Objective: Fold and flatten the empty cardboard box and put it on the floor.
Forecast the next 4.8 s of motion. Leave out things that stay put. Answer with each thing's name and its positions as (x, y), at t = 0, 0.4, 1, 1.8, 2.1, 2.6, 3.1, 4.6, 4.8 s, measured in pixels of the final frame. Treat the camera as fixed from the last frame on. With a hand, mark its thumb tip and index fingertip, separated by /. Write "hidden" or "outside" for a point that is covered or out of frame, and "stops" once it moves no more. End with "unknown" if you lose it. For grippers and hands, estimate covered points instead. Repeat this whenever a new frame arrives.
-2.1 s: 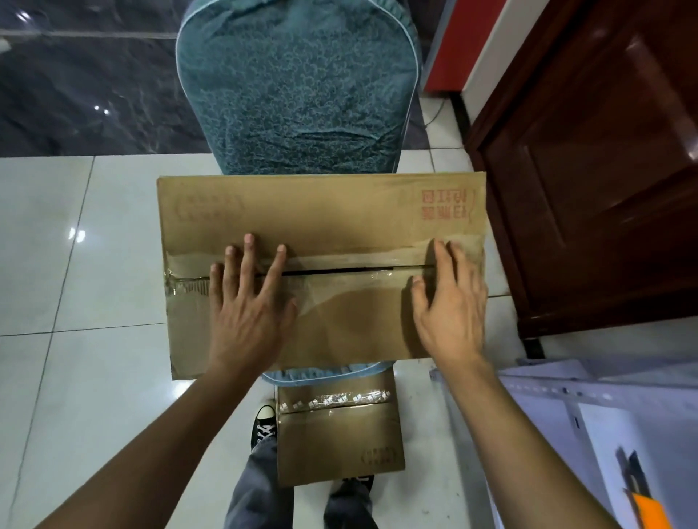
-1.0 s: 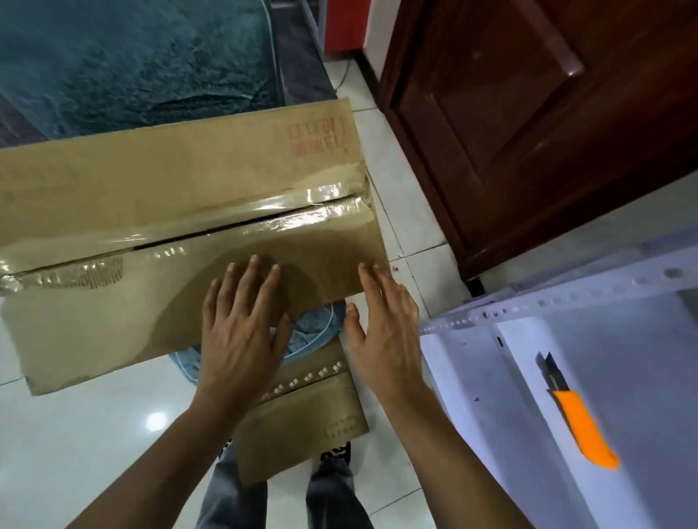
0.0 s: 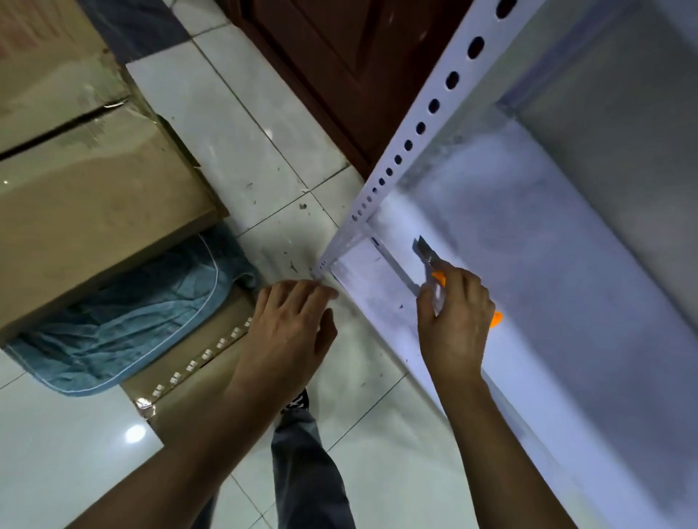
orange utility knife: (449, 284) (446, 282) (375, 285) outside outside outside outside outside outside
left hand: (328, 317)/(330, 298) (343, 318)/(347, 307) (286, 311)/(287, 300) outside outside outside outside outside outside
right hand: (433, 288)/(442, 267) (446, 297)/(461, 278) (366, 304)/(379, 276) outside outside outside outside outside outside

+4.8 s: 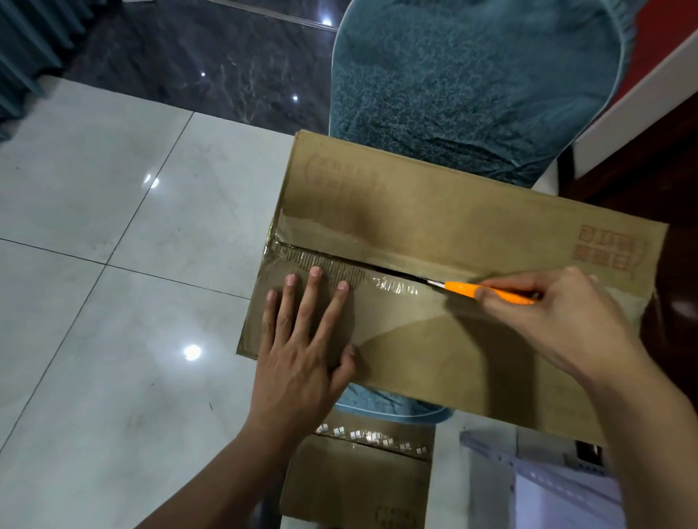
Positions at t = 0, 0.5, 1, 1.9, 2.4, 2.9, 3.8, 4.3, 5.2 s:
orange utility knife: (474, 291) (585, 324) (663, 351) outside outside outside outside outside outside
left hand: (349, 346)/(335, 286) (438, 360)/(445, 298) (452, 367)/(455, 307) (455, 374)/(454, 313) (456, 369)/(454, 308) (459, 367)/(456, 306) (528, 432)/(512, 380) outside outside
right hand: (482, 297)/(479, 295) (546, 320)/(540, 307) (612, 343)/(605, 330) outside outside/(697, 402) outside/(675, 414) (680, 510)/(686, 506) outside outside

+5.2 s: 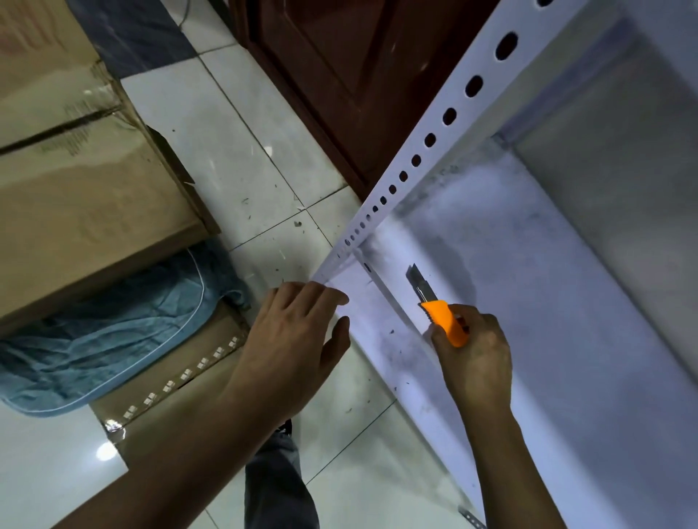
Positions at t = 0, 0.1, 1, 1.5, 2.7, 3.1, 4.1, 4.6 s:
large brown cardboard box: (82, 158) (82, 158) (82, 158) (82, 158) (82, 158) (82, 158) outside outside
orange utility knife: (438, 312) (437, 312) (346, 329) hidden hidden hidden hidden hidden
left hand: (343, 321)/(339, 304) (338, 320)/(335, 302) (16, 317)/(17, 300) outside outside outside outside outside
right hand: (435, 326)/(446, 314) (435, 322)/(445, 311) (106, 287)/(108, 254) outside outside outside outside outside

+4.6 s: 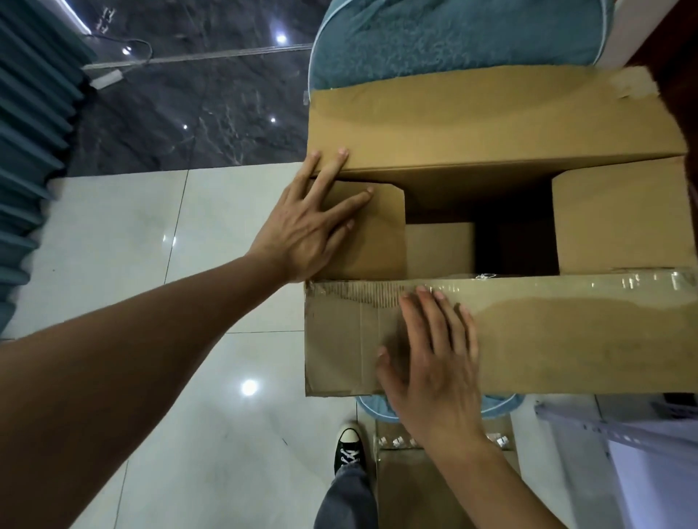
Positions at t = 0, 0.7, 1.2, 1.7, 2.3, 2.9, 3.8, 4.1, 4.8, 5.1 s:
large brown cardboard box: (496, 251) (493, 248) (482, 242) (482, 235) (510, 247) (526, 276) (497, 273) (504, 276) (581, 271) (654, 304)
left hand: (351, 219)/(367, 187) (350, 213)/(369, 183) (358, 214)/(373, 187) (344, 207)/(355, 180) (354, 228)/(360, 185) (445, 332)/(450, 284) (442, 326)/(425, 273) (445, 323)/(424, 256) (365, 331)/(360, 246) (361, 366)/(386, 269)
right hand: (377, 340)/(400, 290) (323, 282)/(334, 299) (335, 287)/(344, 308) (310, 323)/(329, 345) (403, 363)/(400, 363) (572, 420)/(545, 425) (610, 298)/(576, 227) (566, 291)/(556, 241) outside outside

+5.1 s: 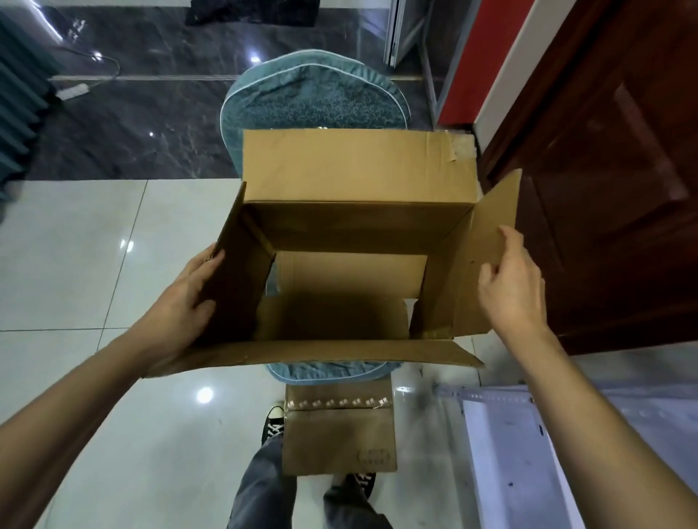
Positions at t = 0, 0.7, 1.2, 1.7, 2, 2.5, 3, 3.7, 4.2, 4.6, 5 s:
large brown cardboard box: (349, 267) (399, 273) (341, 334) (347, 321) (326, 322) (332, 314) (339, 323) (338, 316) (338, 316) (341, 315) (347, 314)
left hand: (212, 300)/(228, 249) (205, 319)/(222, 309) (208, 302)/(218, 284) (244, 265)/(247, 257) (259, 248)/(264, 240) (271, 234)/(273, 225) (306, 331)/(301, 294) (308, 348)/(299, 300) (322, 366)/(312, 317) (324, 374)/(316, 323) (320, 371)/(317, 324)
right hand: (488, 264)/(506, 223) (577, 249)/(615, 223) (596, 270)/(626, 253) (513, 281)/(531, 267) (417, 281)/(443, 256) (335, 313)/(352, 275) (325, 334)/(349, 297) (330, 317)/(351, 286) (346, 351)/(372, 323) (352, 320)/(377, 292) (312, 299)/(323, 260)

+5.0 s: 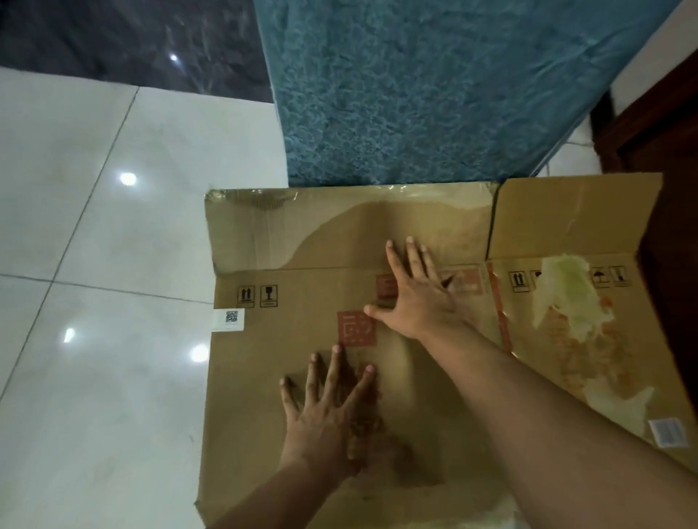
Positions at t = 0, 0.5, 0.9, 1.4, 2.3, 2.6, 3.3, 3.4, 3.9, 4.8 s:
large brown cardboard box: (431, 354) (406, 357) (373, 356) (364, 363) outside hidden hidden hidden hidden hidden
left hand: (363, 455)/(370, 364) (293, 414)/(252, 363) (268, 429)/(208, 385) (242, 447)/(187, 395) outside unknown
right hand: (364, 309)/(393, 239) (302, 335)/(282, 288) (248, 355)/(193, 335) (238, 367)/(198, 336) (249, 432)/(243, 310) unknown

